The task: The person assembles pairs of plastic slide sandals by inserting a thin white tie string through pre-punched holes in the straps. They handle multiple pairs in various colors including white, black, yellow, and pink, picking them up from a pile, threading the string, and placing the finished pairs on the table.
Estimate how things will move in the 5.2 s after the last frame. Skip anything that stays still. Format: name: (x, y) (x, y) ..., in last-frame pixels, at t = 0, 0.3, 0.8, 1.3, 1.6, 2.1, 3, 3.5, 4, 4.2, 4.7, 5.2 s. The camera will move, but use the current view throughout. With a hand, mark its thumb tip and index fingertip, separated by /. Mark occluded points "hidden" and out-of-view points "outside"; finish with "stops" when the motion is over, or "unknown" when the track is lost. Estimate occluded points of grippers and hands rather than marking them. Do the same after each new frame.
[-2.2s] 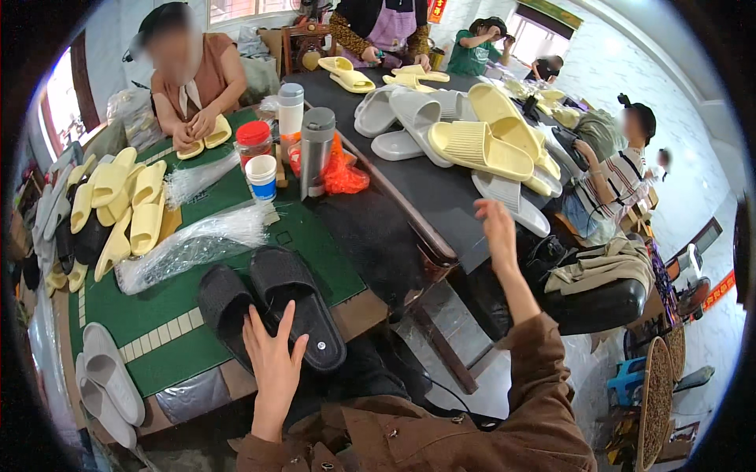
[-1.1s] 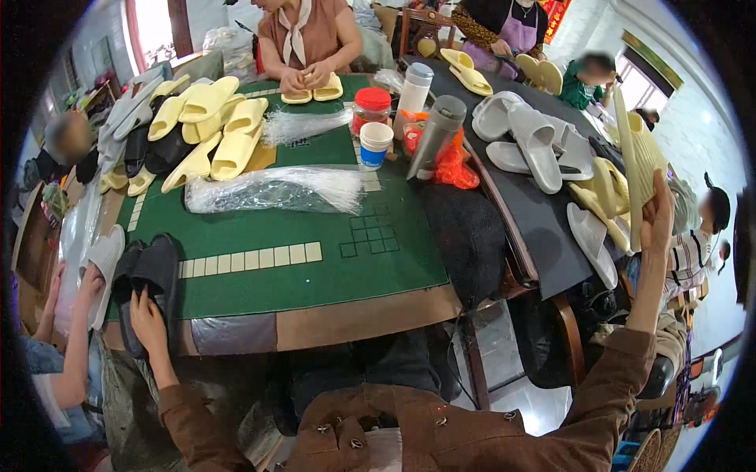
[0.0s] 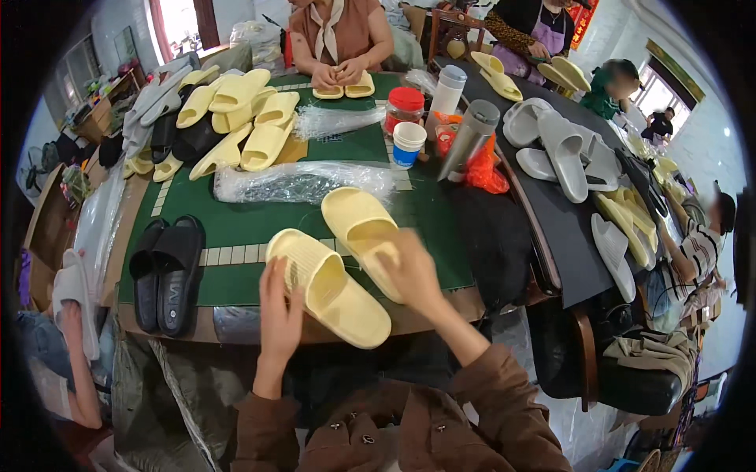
yellow slide sandal, left foot: (325, 287) (325, 284) (366, 285) (360, 277) (360, 277) (343, 274) stops
yellow slide sandal, right foot: (366, 240) (371, 259) (420, 281) (419, 284) (419, 284) (398, 288) stops
yellow slide sandal, left foot: (620, 227) (620, 227) (620, 227) (620, 227) (620, 227) (620, 227) (620, 227) (620, 227) (609, 222) (631, 227) (634, 228) (600, 241)
yellow slide sandal, right foot: (635, 216) (635, 216) (635, 216) (635, 216) (635, 216) (635, 216) (635, 216) (635, 216) (624, 216) (642, 223) (612, 232) (606, 243)
light gray slide sandal, left foot: (613, 254) (613, 254) (613, 254) (613, 254) (613, 254) (613, 254) (592, 247) (576, 248) stops
thin white tie string: hidden (468, 224) (433, 221) (397, 218) (394, 214) (413, 217) hidden hidden hidden hidden hidden hidden
left hand: (292, 286)/(280, 258) (302, 292)/(306, 252) (344, 282)/(356, 248) (411, 314)/(405, 276) (405, 309)/(403, 275) (374, 307)/(379, 271) unknown
right hand: (367, 264)/(367, 245) (397, 258)/(401, 239) (479, 272)/(472, 258) (397, 221)/(402, 212) (407, 207)/(403, 211) (422, 217)/(422, 221) (584, 247)/(587, 241) (627, 217)/(632, 218) (617, 210)/(622, 212) (644, 223)/(647, 219) (637, 214)/(630, 205) (612, 233)/(619, 227)

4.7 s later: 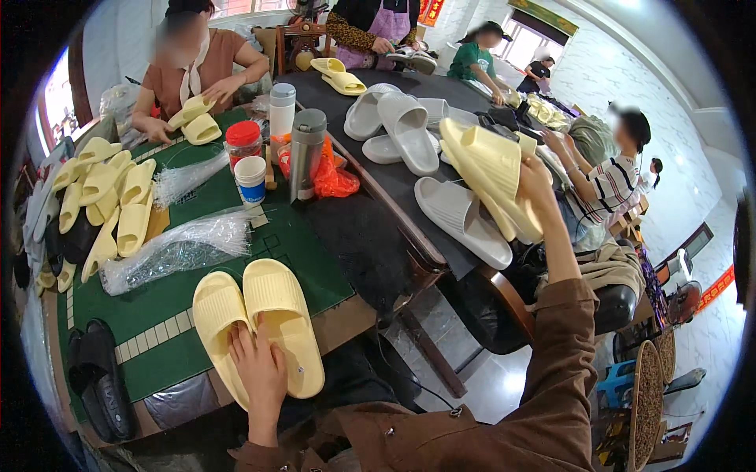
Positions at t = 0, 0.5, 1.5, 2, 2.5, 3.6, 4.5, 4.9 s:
yellow slide sandal, left foot: (224, 334) (224, 335) (215, 346) (126, 369) (98, 369) stops
yellow slide sandal, right foot: (283, 327) (282, 326) (274, 324) (164, 346) (124, 349) (125, 359) stops
yellow slide sandal, left foot: (490, 177) (458, 206) (416, 226) (250, 338) (246, 335) (226, 339) stops
yellow slide sandal, right foot: (475, 189) (475, 201) (454, 196) (267, 287) (275, 294) (270, 320) stops
left hand: (269, 348)/(256, 317) (274, 347)/(259, 316) (269, 355)/(250, 327) (157, 371)/(149, 348) (132, 379)/(122, 363) (218, 333)/(210, 309) (223, 337)/(208, 311) (224, 337)/(209, 310)
right hand: (507, 158)/(498, 152) (486, 186)/(493, 177) (457, 205)/(456, 183) (284, 300)/(291, 293) (257, 309)/(270, 300) (310, 248)/(296, 246) (254, 235)/(246, 234) (249, 237)/(242, 239)

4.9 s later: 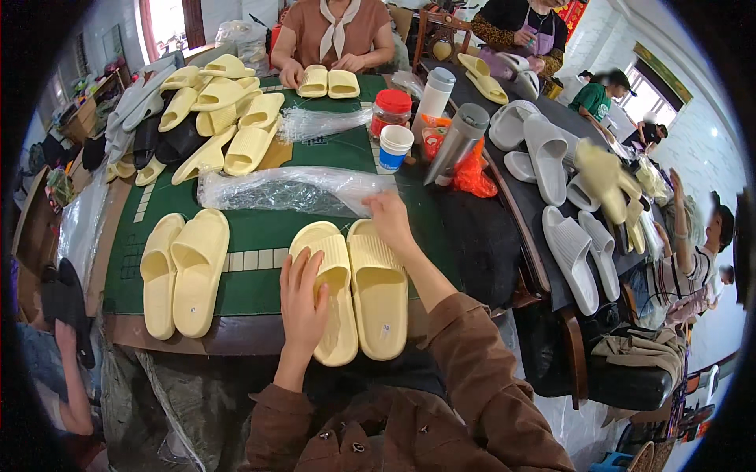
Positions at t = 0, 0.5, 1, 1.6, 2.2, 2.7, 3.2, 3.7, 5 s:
thin white tie string: (364, 203) (394, 208) (328, 282) (357, 291) (364, 308) (356, 309) (350, 295) (353, 280) (345, 219)
left hand: (322, 286)/(320, 255) (324, 285)/(321, 255) (323, 299)/(311, 261) (295, 312)/(310, 301) (337, 321)/(343, 324) (353, 331)/(362, 326) (333, 319)/(328, 299) (364, 298)/(342, 277) (360, 285)/(346, 274)
right hand: (377, 200)/(368, 200) (402, 208)/(396, 206) (361, 280)/(341, 269) (404, 303)/(391, 294) (378, 297)/(374, 282) (363, 293)/(361, 299) (373, 290)/(375, 272) (364, 275)/(368, 279) (351, 210)/(344, 212)

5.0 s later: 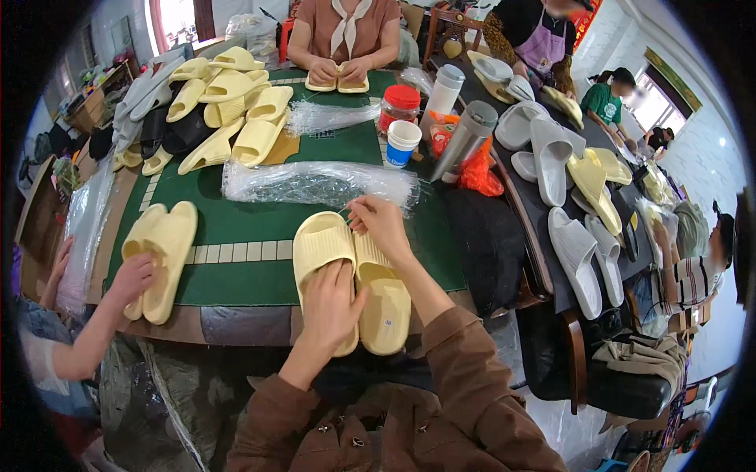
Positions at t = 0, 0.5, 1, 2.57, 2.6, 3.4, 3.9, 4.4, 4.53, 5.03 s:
yellow slide sandal, left foot: (326, 278) (326, 281) (326, 281) (329, 275) (327, 275) (122, 284) (125, 288) stops
yellow slide sandal, right foot: (383, 287) (383, 287) (383, 287) (390, 283) (389, 283) (147, 276) stops
light gray slide sandal, left foot: (574, 258) (574, 258) (574, 258) (574, 258) (574, 258) (572, 254) (544, 311) (334, 290) (331, 293) (330, 281)
light gray slide sandal, right foot: (605, 256) (605, 256) (605, 256) (605, 256) (605, 256) (605, 260) (560, 265) (382, 255) (379, 262) (385, 262)
left hand: (361, 280)/(346, 268) (352, 212)/(349, 208) (352, 219)/(350, 215) (372, 287)/(382, 248) (369, 285)/(381, 248) (132, 277)/(123, 248) (168, 275)/(156, 253) (283, 283)/(274, 254) (299, 283)/(286, 253) (329, 258)/(324, 236)
right hand: (353, 204)/(347, 206) (359, 200)/(354, 201) (360, 200)/(353, 197) (625, 255)/(618, 248) (631, 260)/(625, 254) (587, 250)/(596, 247) (561, 294)/(560, 275) (366, 274)/(366, 253) (370, 278)/(367, 256) (414, 240)/(406, 221)

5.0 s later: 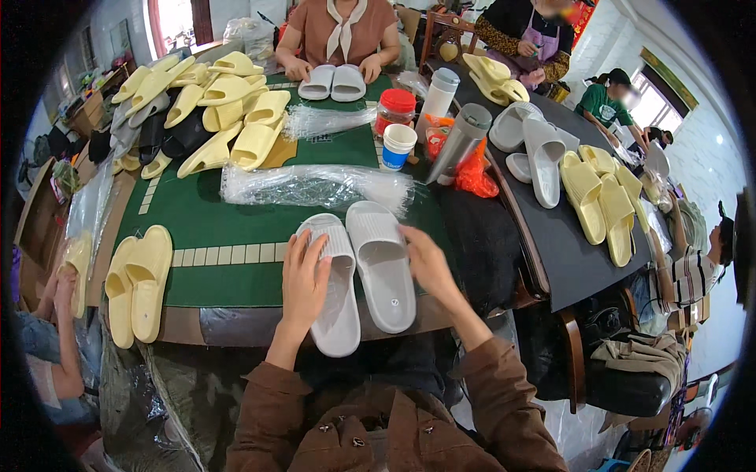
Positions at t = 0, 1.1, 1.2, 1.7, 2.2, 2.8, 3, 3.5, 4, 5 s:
light gray slide sandal, right foot: (382, 264) (380, 279) stops
thin white tie string: hidden (381, 286) (374, 286) (357, 300) (352, 283) (356, 270) (358, 270) (384, 249) (349, 223) (351, 213)
left hand: (327, 260)/(322, 238) (302, 307)/(321, 297) (301, 304)/(315, 294) (285, 296)/(284, 283) (332, 303)/(330, 292) (371, 293)/(347, 276) (367, 276)/(350, 278) (366, 271)/(350, 274) (368, 269)/(350, 278) (370, 275)/(349, 273)
right hand: (410, 242)/(402, 223) (461, 258)/(450, 247) (458, 264)/(448, 249) (434, 296)/(425, 291) (388, 288)/(378, 269) (364, 267)/(369, 269) (363, 265)/(367, 267) (406, 235)/(399, 235) (352, 221)/(366, 215) (355, 197)/(356, 197)

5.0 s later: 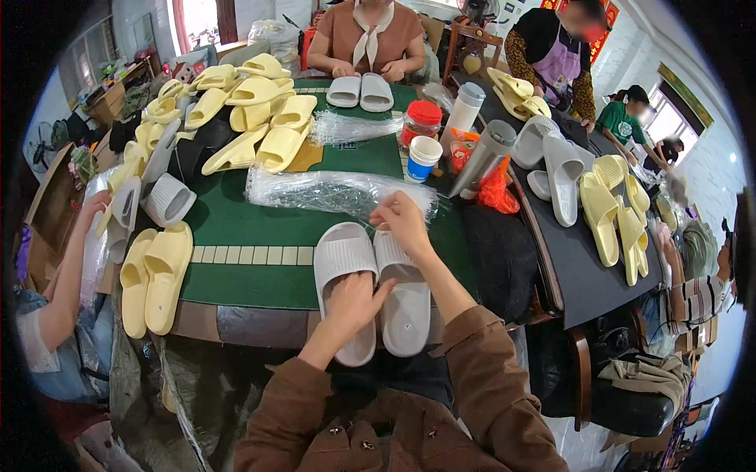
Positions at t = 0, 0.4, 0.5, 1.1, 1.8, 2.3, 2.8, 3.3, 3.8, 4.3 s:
pink slide sandal: hidden hidden hidden (603, 206) (603, 206) (603, 206) (603, 206) (597, 202) (604, 219) (585, 199)
thin white tie string: (372, 222) (356, 219) (364, 210) (365, 214) (356, 217) (351, 226) (362, 223) hidden hidden hidden
left hand: (388, 284)/(367, 281) (350, 229)/(346, 211) (362, 221)/(356, 201) (363, 222)/(364, 224) (359, 227)/(358, 224) (351, 222)/(353, 222) (356, 224)/(360, 220) (364, 303)/(367, 275) (387, 310)/(379, 275) (383, 307)/(381, 278)
right hand: (377, 206)/(378, 206) (375, 203)/(373, 202) (375, 206)/(372, 203) (375, 213)/(371, 208) (365, 219)/(361, 213) (416, 196)/(406, 193) (613, 226)/(609, 225) (599, 225)/(614, 215) (617, 262)/(624, 239) (584, 260)/(599, 230)

